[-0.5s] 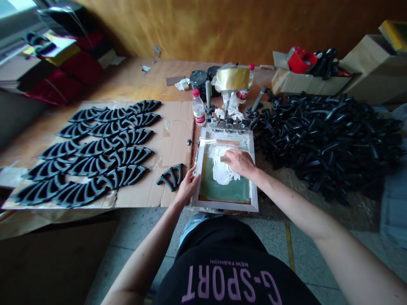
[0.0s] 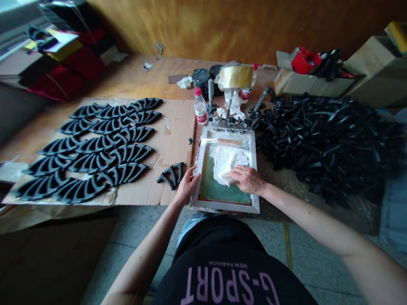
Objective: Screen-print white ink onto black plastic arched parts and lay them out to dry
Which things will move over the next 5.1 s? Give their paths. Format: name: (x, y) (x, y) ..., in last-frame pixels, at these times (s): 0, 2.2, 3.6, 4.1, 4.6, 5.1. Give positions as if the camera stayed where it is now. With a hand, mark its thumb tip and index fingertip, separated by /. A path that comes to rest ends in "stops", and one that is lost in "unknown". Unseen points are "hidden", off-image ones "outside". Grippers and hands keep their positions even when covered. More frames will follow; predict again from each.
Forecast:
hinged screen-printing frame: (226, 169) (232, 167) (264, 120) (265, 115) stops
ink-covered squeegee: (229, 175) (233, 131) hidden hidden hidden hidden
black plastic arched part: hidden hidden (229, 172) (213, 168) (169, 184) (138, 193)
left hand: (200, 174)/(196, 167) (189, 158)/(198, 159) (180, 115)/(195, 117) (215, 180)/(221, 183) (198, 177)/(206, 183) (159, 189)/(169, 197)
right hand: (230, 176)/(225, 175) (256, 157)/(253, 158) (257, 140)/(259, 143) (223, 171)/(224, 171) (201, 180)/(199, 181) (177, 178)/(180, 174)

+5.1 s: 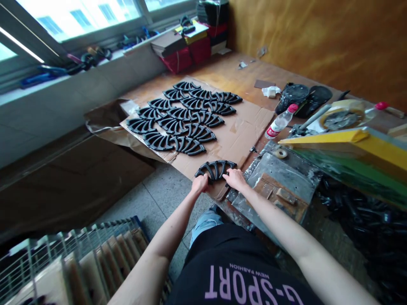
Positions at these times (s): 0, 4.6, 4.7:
black plastic arched part: (231, 168) (268, 112) (268, 112)
black plastic arched part: (224, 168) (263, 111) (263, 111)
black plastic arched part: (217, 169) (259, 110) (259, 110)
black plastic arched part: (210, 170) (255, 108) (255, 108)
black plastic arched part: (202, 172) (251, 107) (251, 107)
black plastic arched part: hidden (340, 225) (322, 221)
left hand: (206, 174)/(209, 185) (233, 168)/(231, 160) (233, 168)/(232, 163)
right hand: (225, 174)/(227, 172) (329, 222)/(327, 212) (314, 224)/(310, 212)

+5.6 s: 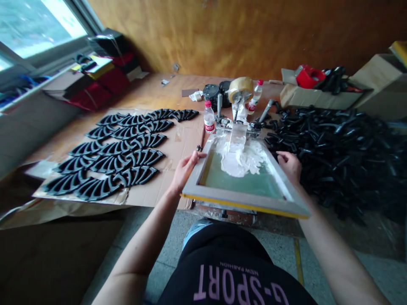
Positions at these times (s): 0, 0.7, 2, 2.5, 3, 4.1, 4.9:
hinged screen-printing frame: (240, 169) (232, 176) (232, 176) (232, 176) (238, 175) (237, 176) (265, 128)
ink-covered squeegee: (238, 137) (237, 173) (243, 114) (243, 114) (243, 114) (240, 145) (244, 112)
black plastic arched part: hidden hidden hidden (242, 177) hidden hidden (197, 168)
left hand: (199, 153)/(207, 157) (207, 176)/(206, 171) unknown
right hand: (275, 155)/(269, 151) (240, 180)/(239, 182) (252, 176)/(246, 176) (250, 179)/(242, 172) (267, 166)/(263, 165) (240, 147)/(240, 132) (250, 178)/(242, 175)

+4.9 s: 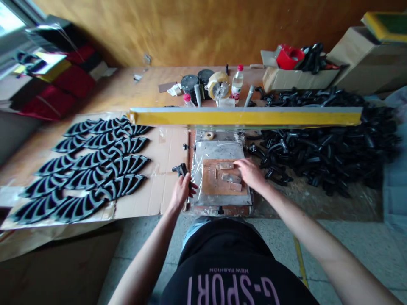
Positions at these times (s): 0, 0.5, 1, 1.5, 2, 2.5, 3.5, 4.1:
hinged screen-printing frame: (242, 119) (242, 119) (228, 170) (222, 171) (222, 171) (252, 120) (264, 117) (228, 171)
ink-covered squeegee: (226, 103) (226, 103) (226, 103) (225, 180) (222, 158) hidden hidden (223, 136)
black plastic arched part: (184, 170) (175, 177) stops
black plastic arched part: hidden (241, 166) hidden hidden hidden (224, 172) (165, 180) (160, 183)
left hand: (191, 175)/(193, 180) (179, 165)/(177, 172) (182, 164)/(192, 163) (197, 179)/(194, 172) (196, 177)/(192, 169) (170, 130)/(187, 130) (172, 175)/(172, 185) (183, 169)/(191, 166)
right hand: (241, 170)/(233, 169) (246, 166)/(242, 160) (250, 161)/(251, 158) (230, 177)/(226, 181) (220, 165)/(216, 157) (235, 163)/(240, 164) (262, 159)/(260, 149) unknown

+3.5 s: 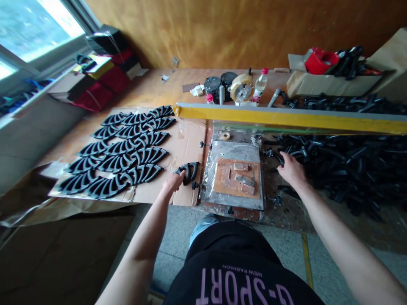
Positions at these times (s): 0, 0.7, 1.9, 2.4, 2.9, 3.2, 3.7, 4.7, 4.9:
hinged screen-printing frame: (286, 121) (244, 171) (244, 168) (269, 117) (269, 117) (269, 117) (243, 171) (237, 172) (242, 173)
ink-covered squeegee: hidden (244, 136) (244, 136) (244, 136) (244, 136) (244, 136) (244, 136) (239, 175) (246, 137)
black plastic arched part: (279, 158) hidden hidden (237, 170) (176, 178) stops
black plastic arched part: hidden hidden hidden hidden (294, 170) (253, 170) hidden hidden hidden
left hand: (187, 169)/(186, 178) (201, 163)/(208, 162) (197, 156)/(206, 157) (227, 168)/(234, 174) (179, 179)/(181, 186) (187, 150)/(190, 158) (202, 164)/(208, 164) (210, 175)/(208, 169) (201, 162)/(206, 160)

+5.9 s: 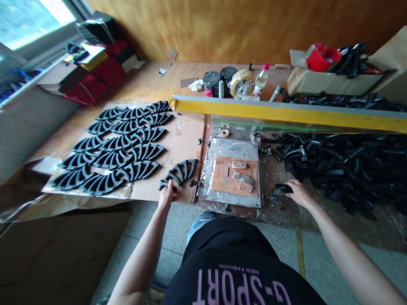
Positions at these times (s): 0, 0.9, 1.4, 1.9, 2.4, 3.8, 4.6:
hinged screen-printing frame: (283, 115) (240, 171) (235, 170) (235, 170) (278, 128) (214, 122) (214, 122)
ink-covered squeegee: hidden (244, 138) (237, 178) (238, 164) (250, 108) stops
black plastic arched part: (193, 168) (193, 168) (193, 168) (193, 168) hidden (191, 163) (196, 115)
black plastic arched part: (186, 169) (186, 169) (186, 169) (186, 169) hidden (182, 165) (189, 114)
black plastic arched part: (180, 173) (180, 173) (180, 173) (180, 173) hidden (159, 166) (173, 110)
black plastic arched part: (174, 177) (174, 177) (174, 177) (174, 177) hidden (154, 171) (168, 112)
black plastic arched part: (167, 184) (167, 182) (167, 182) (167, 182) (167, 182) (150, 177) (163, 115)
black plastic arched part: (284, 188) hidden hidden hidden (240, 172) (164, 188) (178, 161)
left hand: (173, 179)/(178, 186) (202, 165)/(206, 163) (208, 175)/(207, 170) (208, 175)/(207, 170) (192, 120)/(204, 119) (163, 186)/(172, 184) (179, 163)/(182, 164)
right hand: (290, 189)/(284, 183) (270, 153)/(268, 146) (243, 178)/(239, 180) (237, 169)/(233, 162) (256, 162)/(255, 158) (169, 183)/(178, 175) (176, 124)/(184, 120)

